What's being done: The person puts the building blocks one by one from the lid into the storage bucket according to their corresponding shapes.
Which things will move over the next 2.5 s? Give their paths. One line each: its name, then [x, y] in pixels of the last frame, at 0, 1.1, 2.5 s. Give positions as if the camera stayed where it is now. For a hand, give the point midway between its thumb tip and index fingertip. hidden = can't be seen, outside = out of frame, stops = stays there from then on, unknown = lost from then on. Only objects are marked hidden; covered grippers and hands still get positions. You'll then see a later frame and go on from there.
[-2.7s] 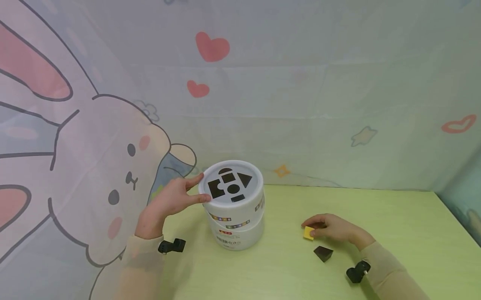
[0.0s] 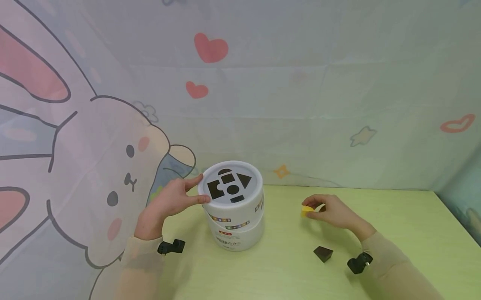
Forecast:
yellow building block: [307, 211] [292, 191] [251, 169]
right hand: [299, 207] [285, 189] [247, 168]

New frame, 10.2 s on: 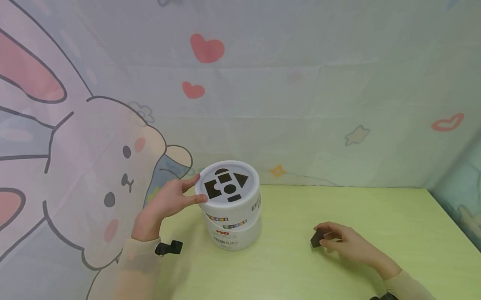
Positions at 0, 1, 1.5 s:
dark brown triangular block: [317, 238] [293, 200] [271, 179]
right hand: [311, 229] [288, 194] [268, 174]

